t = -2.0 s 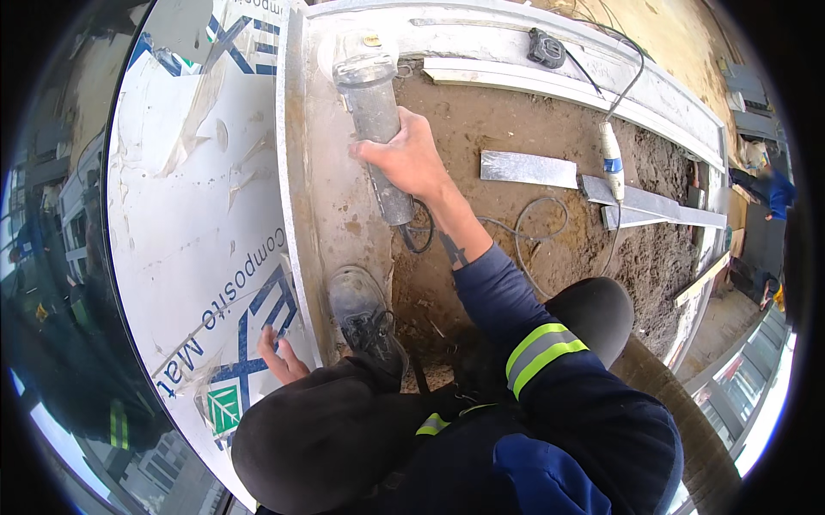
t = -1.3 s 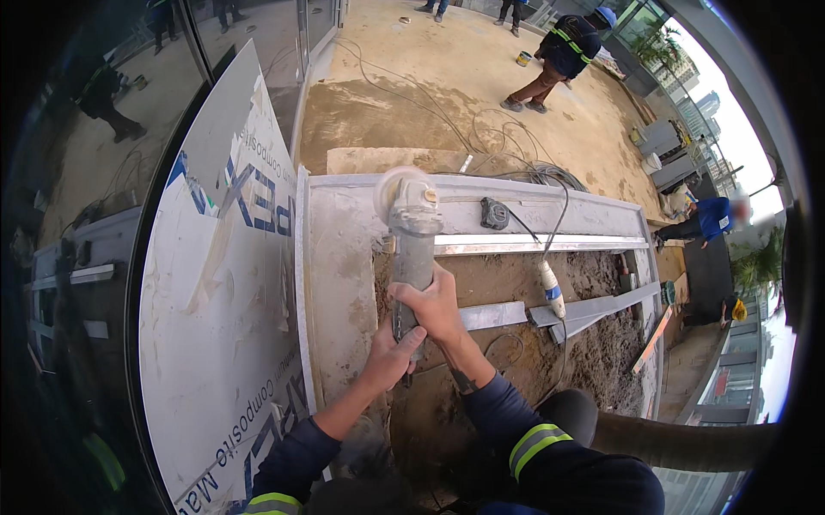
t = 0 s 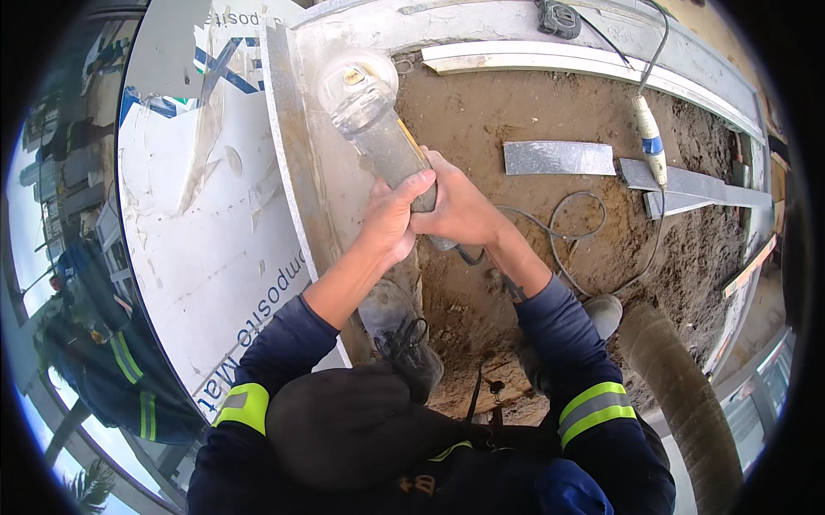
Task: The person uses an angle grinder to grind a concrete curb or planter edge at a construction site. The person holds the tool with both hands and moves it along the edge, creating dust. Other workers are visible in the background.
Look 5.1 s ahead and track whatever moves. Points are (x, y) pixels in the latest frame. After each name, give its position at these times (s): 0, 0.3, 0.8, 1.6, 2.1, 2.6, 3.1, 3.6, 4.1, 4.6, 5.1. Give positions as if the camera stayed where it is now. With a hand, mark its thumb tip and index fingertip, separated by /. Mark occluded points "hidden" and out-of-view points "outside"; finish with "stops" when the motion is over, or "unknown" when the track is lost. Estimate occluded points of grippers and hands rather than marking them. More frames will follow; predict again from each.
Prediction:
dusty gray angle grinder: (385, 142) (367, 121) (351, 126) (348, 126) (348, 124) (345, 119) (341, 110) (345, 117) (344, 120) (331, 106) (339, 119)
left hand: (426, 175)/(416, 154) (410, 140)/(409, 131) (382, 134)/(388, 135) (377, 129)/(381, 130) (378, 129)/(381, 128) (373, 122)/(376, 122) (369, 113)/(372, 114) (371, 119)/(376, 120) (370, 123)/(375, 123) (357, 107)/(363, 107) (364, 119)/(370, 119)
right hand: (407, 214)/(414, 171) (403, 194)/(413, 158) (375, 182)/(386, 154) (371, 176)/(381, 152) (372, 175)/(381, 154) (366, 167)/(371, 149) (363, 154)/(368, 142) (369, 165)/(374, 149) (369, 173)/(376, 146) (357, 154)/(370, 141) (366, 172)/(380, 135)

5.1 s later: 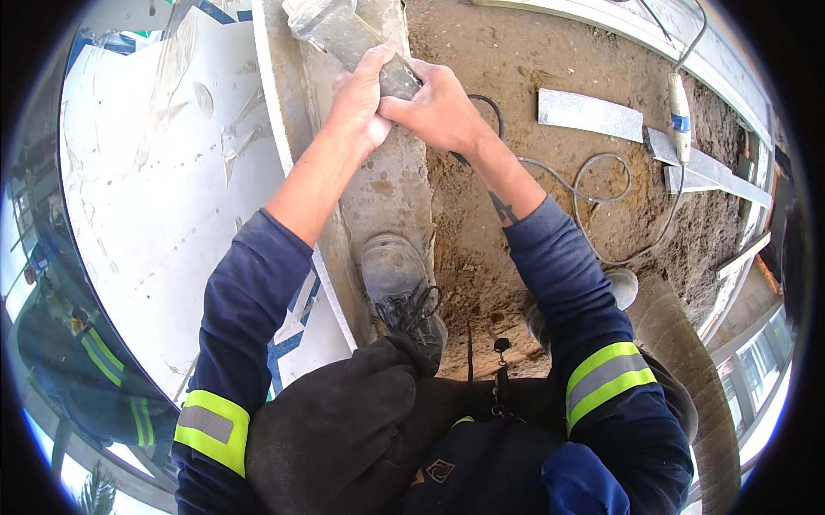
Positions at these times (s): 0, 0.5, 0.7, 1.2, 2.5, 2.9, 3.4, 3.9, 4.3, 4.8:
dusty gray angle grinder: (352, 41) (340, 25) (350, 40) (354, 46) (347, 44) (343, 43) (351, 54) (341, 42) (356, 65) (341, 46)
left hand: (387, 42)/(391, 45) (377, 27)/(381, 31) (386, 41)/(391, 45) (393, 50)/(392, 51) (382, 46)/(388, 49) (378, 46)/(382, 46) (388, 61)/(393, 62) (372, 45)/(379, 48) (393, 74)/(399, 78) (377, 51)/(377, 54)
right hand: (384, 107)/(398, 66) (371, 87)/(386, 69) (383, 103)/(390, 81) (384, 113)/(396, 79) (379, 112)/(394, 77) (373, 109)/(388, 82) (385, 124)/(401, 76) (370, 107)/(384, 81) (389, 137)/(403, 87) (372, 109)/(385, 82)

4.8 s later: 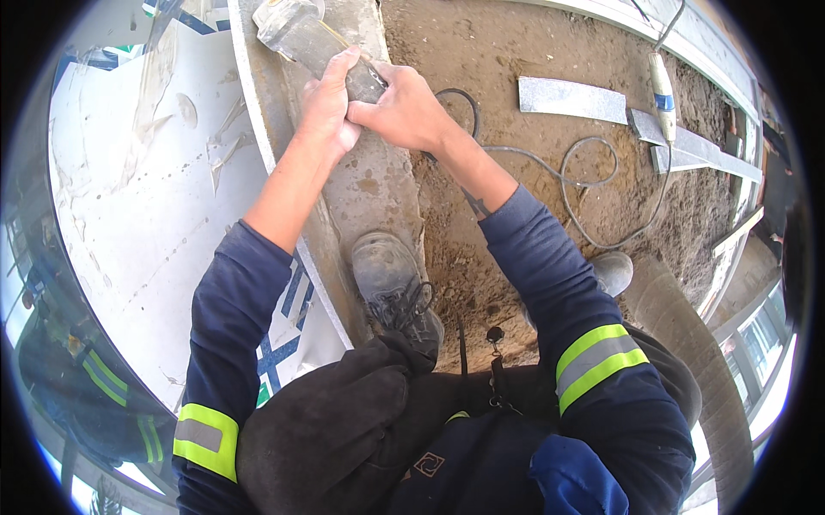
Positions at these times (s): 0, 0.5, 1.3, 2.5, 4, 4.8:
dusty gray angle grinder: (320, 48) (339, 72) (327, 57) (338, 70) (342, 81) (331, 65)
left hand: (354, 50)/(355, 53) (374, 77)/(382, 80) (356, 60)/(364, 63) (373, 74)/(376, 75) (373, 89)/(381, 91) (364, 67)/(370, 74)
right hand: (353, 107)/(365, 81) (375, 136)/(382, 105) (360, 123)/(374, 76) (376, 138)/(386, 85) (379, 153)/(389, 105) (368, 125)/(372, 101)

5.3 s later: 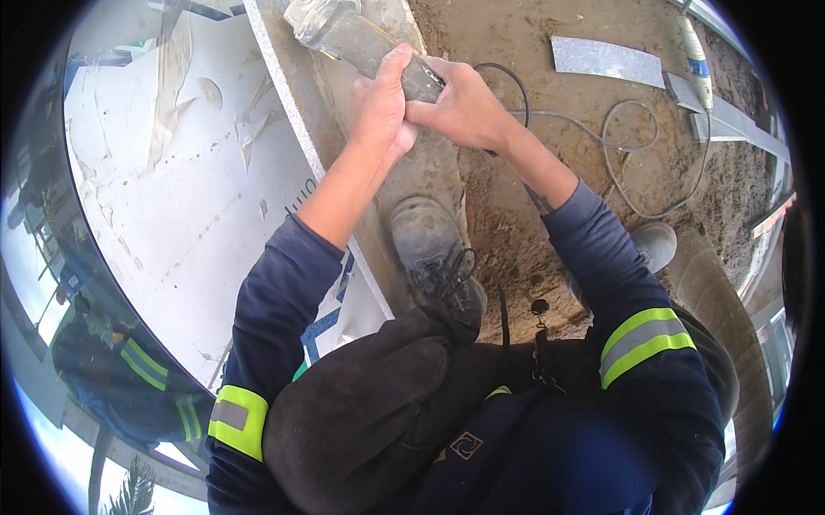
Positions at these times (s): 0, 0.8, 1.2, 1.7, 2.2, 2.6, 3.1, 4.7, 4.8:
dusty gray angle grinder: (363, 45) (353, 37) (353, 40) (373, 56) (354, 43) (364, 48) (371, 59) (373, 66) (372, 65)
left hand: (398, 46)/(405, 49) (393, 38)/(394, 41) (390, 41)/(397, 42) (415, 57)/(410, 57) (382, 32)/(388, 34) (402, 44)/(399, 44) (411, 54)/(411, 58) stops
right hand: (408, 107)/(411, 75) (399, 96)/(401, 72) (403, 108)/(410, 57) (414, 118)/(417, 90) (395, 100)/(402, 81) (409, 114)/(417, 85) (418, 129)/(423, 74) (418, 133)/(419, 103) (418, 132)/(418, 102)

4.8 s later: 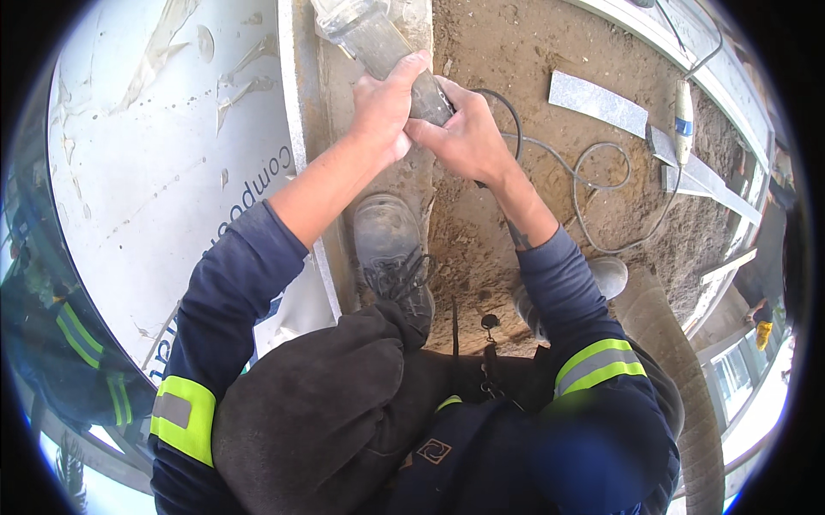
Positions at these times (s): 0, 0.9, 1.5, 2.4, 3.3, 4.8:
dusty gray angle grinder: (383, 49) (380, 50) (382, 56) (387, 66) (378, 53) (369, 53)
left hand: (423, 54)/(421, 58) (411, 51)/(415, 57) (413, 52)/(414, 53) (421, 64)/(416, 63) (413, 48)/(408, 48) (408, 52)/(401, 50)

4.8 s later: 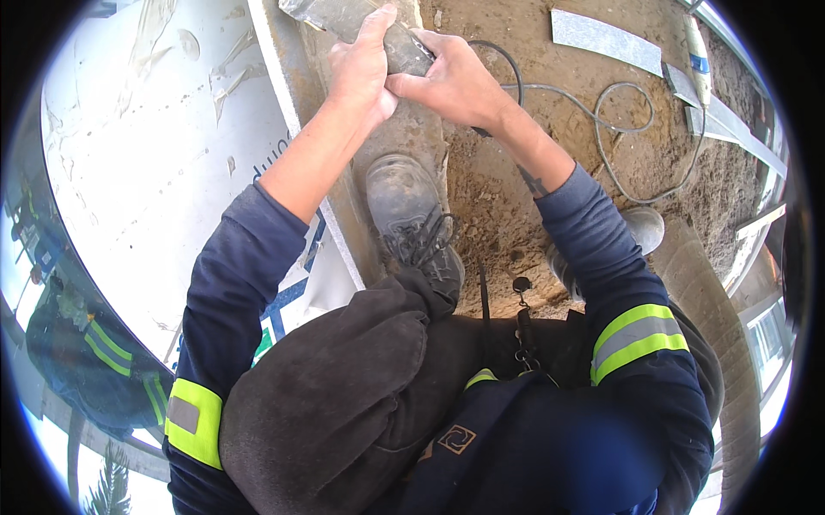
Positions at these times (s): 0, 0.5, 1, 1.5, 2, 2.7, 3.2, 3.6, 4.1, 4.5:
dusty gray angle grinder: (349, 19) (371, 45) (364, 32) (360, 29) (375, 49) (356, 31) (373, 55) (367, 44) (366, 46) (374, 63)
left hand: (388, 11)/(383, 12) (413, 41)/(414, 44) (404, 29)/(404, 27) (399, 26)/(401, 27) (414, 48)/(415, 47) (394, 29)/(398, 31) (414, 57)/(415, 54) (402, 42)/(405, 40) (402, 45)/(408, 47) (413, 65)/(418, 63)
right hand: (395, 83)/(400, 58) (415, 118)/(421, 78) (404, 102)/(409, 68) (400, 100)/(404, 69) (415, 118)/(417, 83) (395, 102)/(401, 74) (416, 129)/(420, 84) (406, 114)/(407, 80) (406, 121)/(411, 76) (413, 140)/(419, 86)

